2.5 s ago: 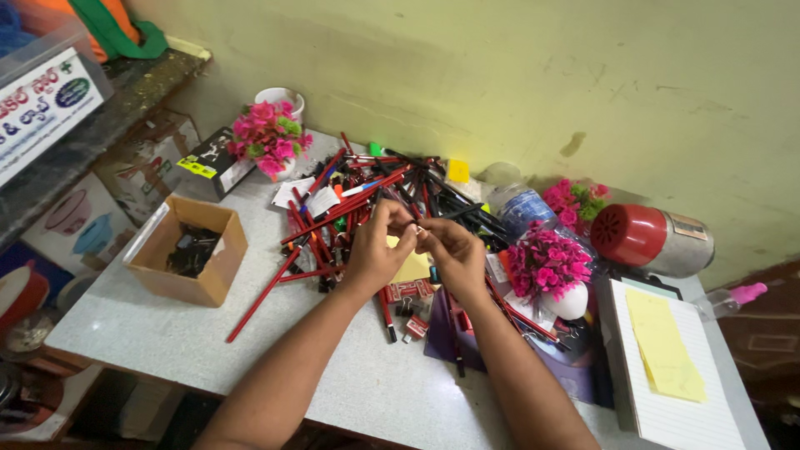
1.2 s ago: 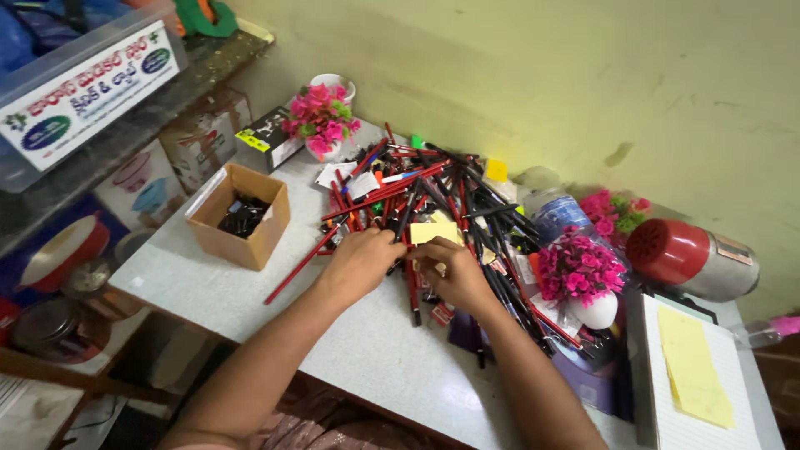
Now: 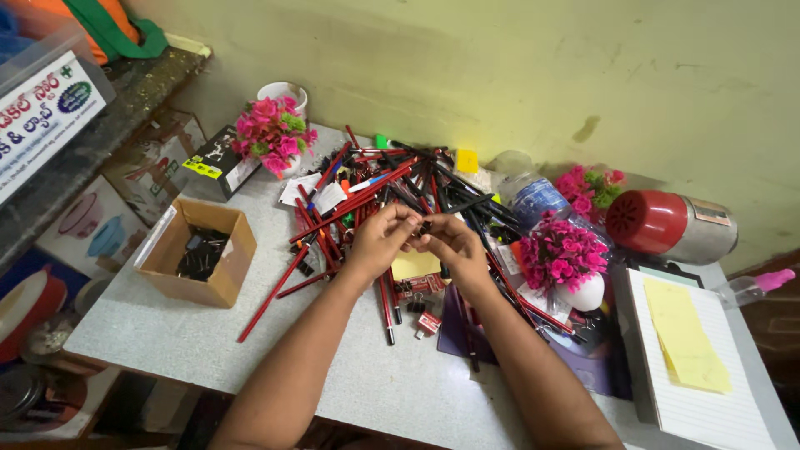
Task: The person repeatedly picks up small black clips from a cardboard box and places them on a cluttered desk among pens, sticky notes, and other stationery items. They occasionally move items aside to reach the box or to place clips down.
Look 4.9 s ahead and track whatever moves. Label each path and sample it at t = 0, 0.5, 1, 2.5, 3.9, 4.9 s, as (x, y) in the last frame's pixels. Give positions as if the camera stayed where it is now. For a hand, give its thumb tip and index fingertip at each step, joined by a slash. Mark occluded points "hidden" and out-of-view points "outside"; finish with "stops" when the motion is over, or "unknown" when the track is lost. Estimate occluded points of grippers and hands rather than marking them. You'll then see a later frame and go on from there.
small black binder clip: (421, 230) (439, 229) (425, 233) (185, 231) hidden hidden
yellow sticky note pad: (415, 260) (415, 260) (415, 260) (415, 260) (427, 257) (486, 211)
bunch of red pencils: (359, 198) (359, 198) (359, 198) (359, 198) (383, 182) (397, 181)
left hand: (413, 220)/(417, 221) (434, 251)/(434, 248) (420, 236)/(431, 218) (206, 219)/(198, 207) (365, 200)/(370, 189) (396, 245)/(408, 241)
right hand: (427, 239)/(425, 223) (445, 229)/(445, 231) (433, 233)/(428, 231) (423, 236)/(417, 240) (427, 274)/(433, 230) (452, 287)/(435, 265)

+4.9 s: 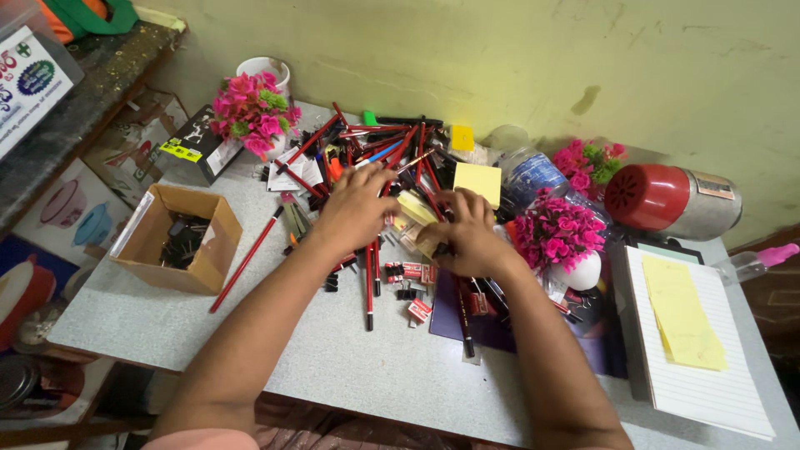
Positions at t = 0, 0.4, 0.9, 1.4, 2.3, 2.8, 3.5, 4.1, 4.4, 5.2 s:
small black binder clip: hidden hidden (416, 207) (411, 205) (405, 213) (402, 211) (167, 227) hidden hidden hidden
small black binder clip: hidden (291, 251) (291, 251) (291, 251) (291, 251) (291, 251) (291, 251) (294, 250) (304, 241) (418, 211)
left hand: (384, 220)/(396, 216) (409, 300)/(421, 271) (411, 211)/(407, 201) (400, 201)/(394, 184) (400, 211)/(404, 200) (406, 207)/(404, 200) (151, 207)/(140, 197) (297, 262)/(298, 246) (308, 245)/(304, 241) (413, 203)/(413, 204)
right hand: (442, 263)/(424, 240) (429, 235)/(423, 224) (418, 218)/(417, 200) (418, 214)/(418, 186) (409, 220)/(416, 208) (408, 220)/(415, 218) (405, 227)/(401, 210) (417, 220)/(415, 211) (414, 220)/(411, 212) (425, 229)/(418, 205)

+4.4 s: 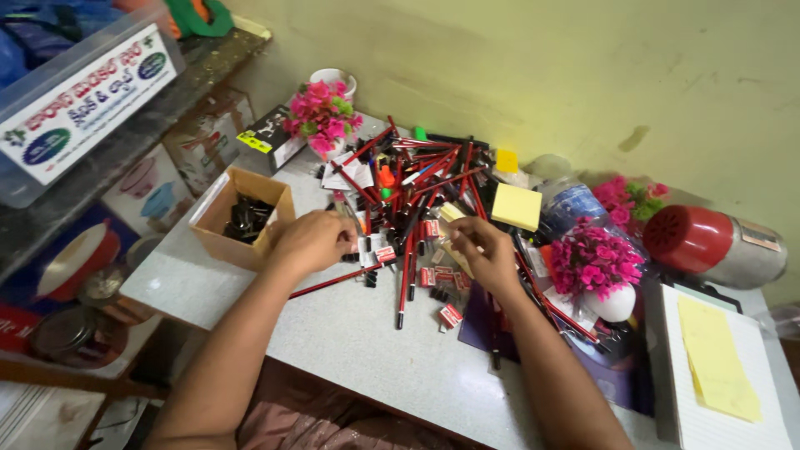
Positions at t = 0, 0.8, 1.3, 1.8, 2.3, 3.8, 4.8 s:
small black binder clip: (350, 240) (458, 226) (467, 227) (447, 215) (399, 173) hidden hidden
small black binder clip: hidden hidden hidden hidden hidden (365, 251) (445, 211)
left hand: (353, 245)/(350, 240) (454, 218)/(454, 220) (468, 229)/(459, 225) (456, 219)/(459, 196) (390, 164)/(394, 146) (373, 160)/(376, 161) (438, 209)/(434, 207)
right hand: (454, 234)/(452, 227) (463, 244)/(459, 221) (476, 225)/(476, 226) (454, 231)/(458, 219) (432, 169)/(432, 172) (366, 263)/(360, 246) (446, 222)/(450, 207)

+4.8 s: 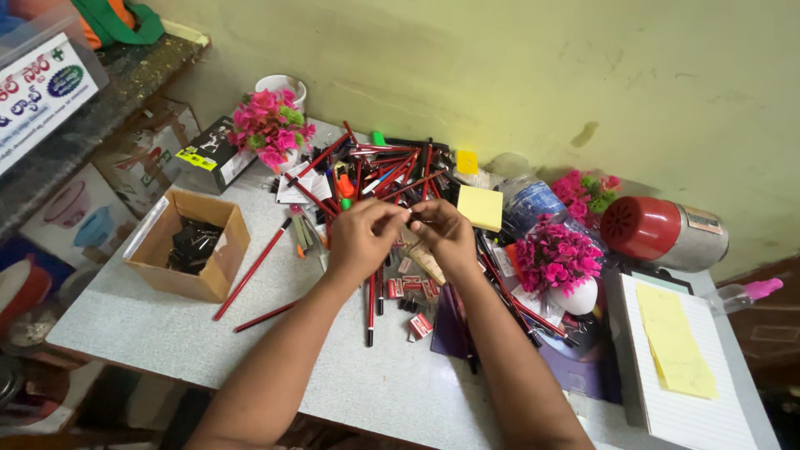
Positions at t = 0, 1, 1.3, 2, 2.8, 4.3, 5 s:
small black binder clip: (411, 216) (405, 218) (399, 215) (220, 234) hidden hidden hidden
left hand: (405, 216)/(401, 214) (396, 219)/(395, 209) (395, 215)/(392, 204) (407, 219)/(396, 182) (348, 208)/(367, 204) (421, 246)/(429, 214) (502, 267)/(508, 271)
right hand: (413, 226)/(416, 211) (408, 234)/(410, 209) (406, 229)/(407, 215) (231, 228)/(221, 221) (428, 219)/(416, 209) (469, 253)/(461, 241) (542, 234)/(525, 218)

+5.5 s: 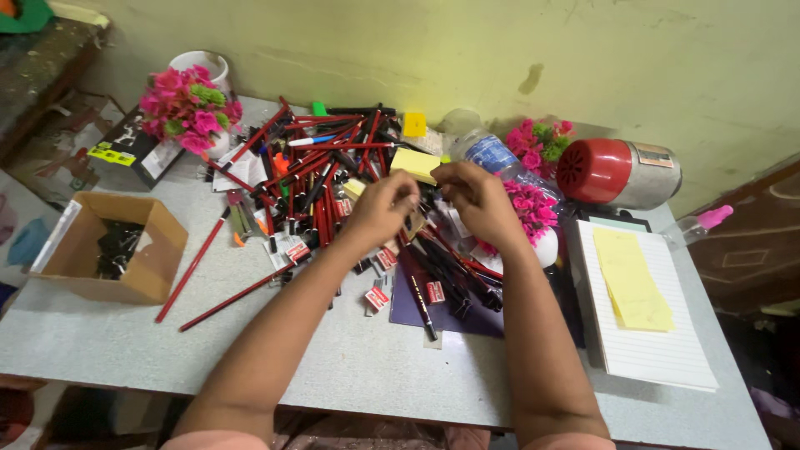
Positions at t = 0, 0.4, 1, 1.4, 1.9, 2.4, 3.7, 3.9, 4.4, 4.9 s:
small black binder clip: (419, 199) (366, 184) (346, 174) (343, 174) (341, 184) (310, 163) hidden hidden hidden hidden
small black binder clip: hidden (362, 266) (362, 266) (362, 266) (362, 266) hidden (370, 270) (372, 270) (362, 189) (354, 189)
left hand: (413, 202)/(411, 196) (357, 185)/(358, 185) (328, 178)/(333, 179) (326, 175)/(337, 162) (332, 183)/(334, 177) (306, 166)/(308, 155) (305, 195)/(324, 188) (308, 198)/(328, 190) (340, 190)/(342, 175) (339, 192)/(335, 184)
right hand: (445, 192)/(434, 175) (379, 200)/(371, 173) (352, 183)/(356, 180) (355, 190)/(352, 184) (353, 189)/(349, 182) (321, 166)/(320, 162) (364, 268)/(352, 261) (369, 270)/(360, 264) (368, 181)/(365, 177) (362, 197)/(357, 185)

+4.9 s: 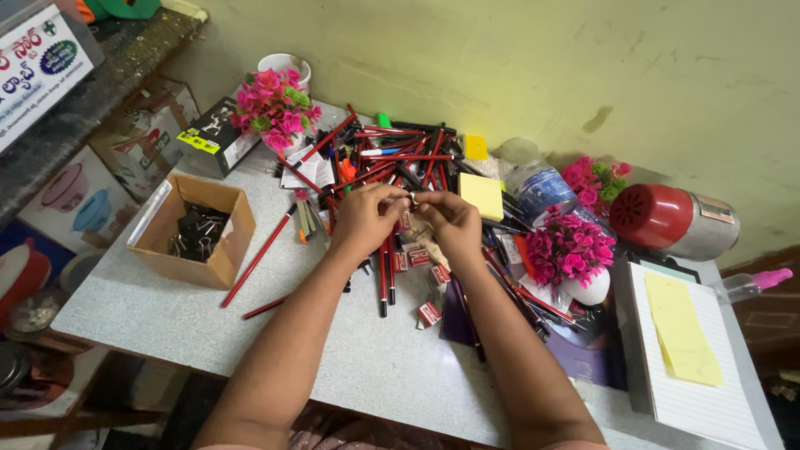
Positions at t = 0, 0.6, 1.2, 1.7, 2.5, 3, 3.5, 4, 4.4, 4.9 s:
small black binder clip: (412, 200) (412, 206) (416, 197) (346, 165) hidden hidden hidden hidden hidden hidden
small black binder clip: hidden hidden hidden hidden hidden hidden hidden (374, 243) (378, 247) (406, 216)
small white paper slip: (308, 171) (308, 171) (308, 171) (308, 171) (308, 171) (318, 168) (360, 185) (343, 180) (335, 183) (323, 187)
left hand: (408, 203)/(404, 193) (409, 198)/(410, 189) (409, 198)/(409, 188) (339, 167)/(343, 161) (256, 166)/(261, 160) (306, 171)/(293, 154) (344, 180)/(355, 169) (331, 180)/(314, 158) (363, 183)/(371, 175) (401, 220)/(401, 205)
right hand: (423, 209)/(419, 197) (421, 207)/(412, 190) (419, 204)/(423, 202) (414, 201)/(411, 194) (408, 209)/(403, 205) (409, 209)/(405, 201) (391, 231)/(392, 202) (387, 258)/(370, 232) (379, 246)/(380, 239) (415, 208)/(412, 209)

